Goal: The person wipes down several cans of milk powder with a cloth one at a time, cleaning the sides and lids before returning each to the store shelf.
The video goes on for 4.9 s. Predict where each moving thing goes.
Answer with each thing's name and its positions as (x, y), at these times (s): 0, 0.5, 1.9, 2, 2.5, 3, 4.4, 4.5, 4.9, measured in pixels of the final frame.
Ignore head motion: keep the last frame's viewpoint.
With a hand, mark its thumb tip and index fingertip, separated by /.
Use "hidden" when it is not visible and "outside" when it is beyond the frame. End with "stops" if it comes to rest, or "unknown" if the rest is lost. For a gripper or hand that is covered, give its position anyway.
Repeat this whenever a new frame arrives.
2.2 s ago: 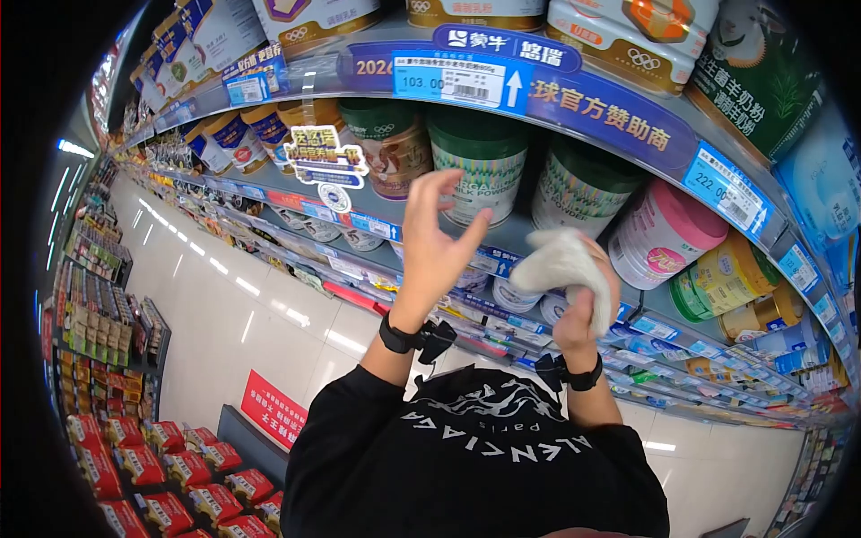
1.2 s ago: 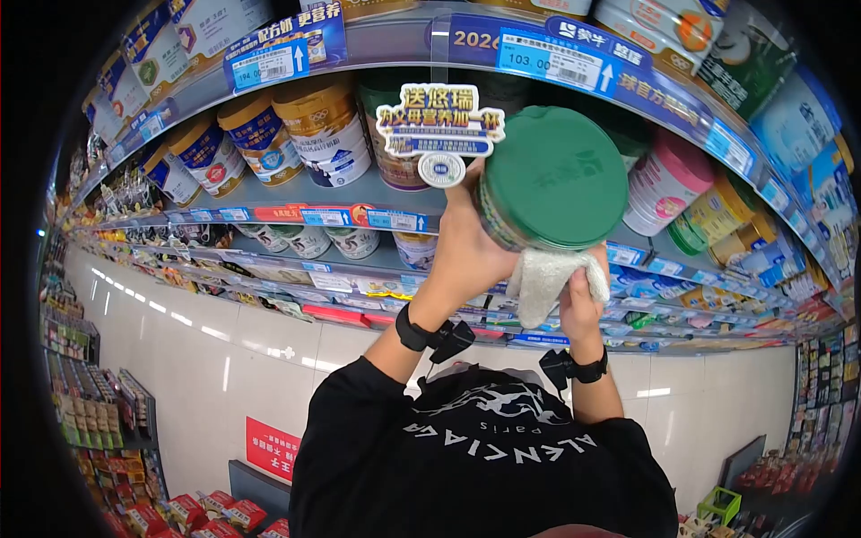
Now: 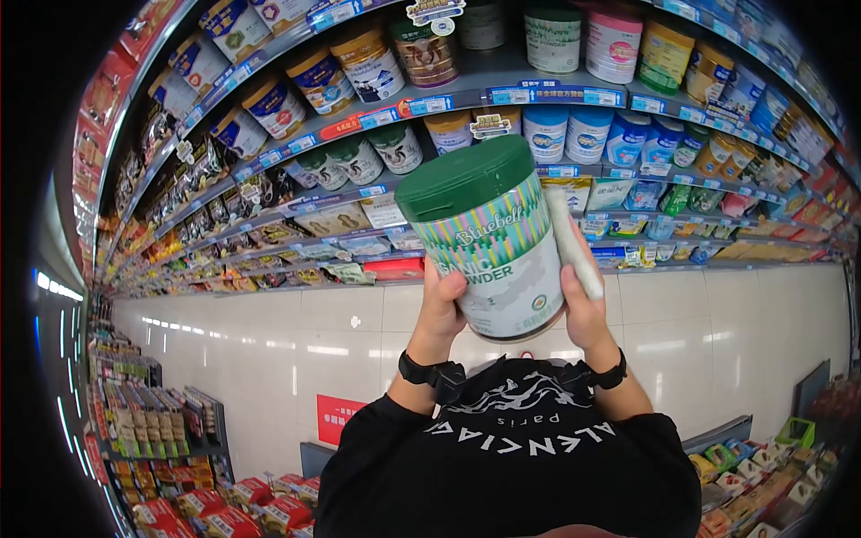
green-lidded organic milk powder can: (487, 239) (429, 241) (431, 263) (440, 264) (459, 270) (413, 262) (411, 272) (417, 278) (390, 256)
white cleaning cloth: (573, 245) (451, 308) (533, 294) (548, 280) (535, 282) (522, 284) (512, 270) (513, 257) (439, 317)
left hand: (457, 279)/(463, 220) (394, 274)/(433, 235) (421, 328)/(420, 243) (421, 339)/(421, 251) (434, 342)/(420, 247) (402, 325)/(399, 252) (408, 338)/(392, 256) (423, 341)/(395, 251) (409, 310)/(382, 253)
right hand: (562, 267)/(563, 218) (463, 346)/(421, 330) (524, 326)/(535, 270) (544, 300)/(530, 263) (556, 291)/(511, 264) (521, 310)/(516, 263) (514, 280)/(487, 246) (516, 270)/(504, 224) (445, 337)/(427, 304)

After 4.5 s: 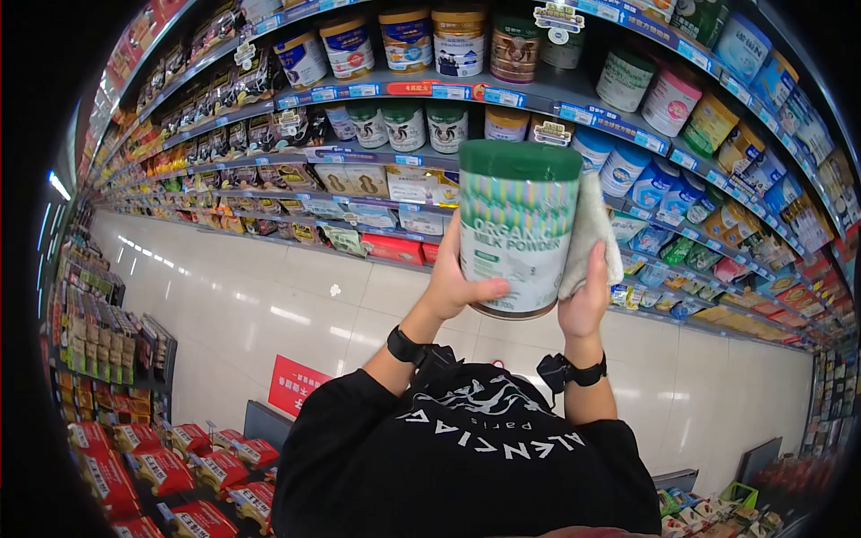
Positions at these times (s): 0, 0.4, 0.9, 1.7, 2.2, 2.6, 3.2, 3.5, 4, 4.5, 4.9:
green-lidded organic milk powder can: (517, 226) (488, 202) (482, 208) (477, 210) (499, 210) (511, 231) (546, 236) (575, 205) (596, 161) (596, 73) (587, 54)
white cleaning cloth: (593, 235) (518, 270) (533, 293) (550, 275) (501, 286) (560, 216) (594, 249) (622, 239) (616, 244) (604, 126) (591, 85)
left hand: (506, 286)/(485, 201) (490, 256)/(463, 202) (514, 281)/(441, 200) (500, 277)/(438, 196) (511, 252)/(462, 193) (528, 280)/(476, 201) (557, 288)/(516, 202) (591, 265)/(527, 183) (610, 214)/(553, 145) (594, 116)/(562, 53) (569, 84)/(566, 75)
right hand: (599, 244)/(588, 208) (513, 293)/(516, 254) (552, 257)/(522, 237) (568, 264)/(547, 242) (496, 308)/(492, 274) (550, 237)/(564, 194) (578, 244)/(556, 229) (619, 249)/(608, 230) (606, 228)/(617, 197) (589, 112)/(608, 90) (575, 73)/(600, 54)

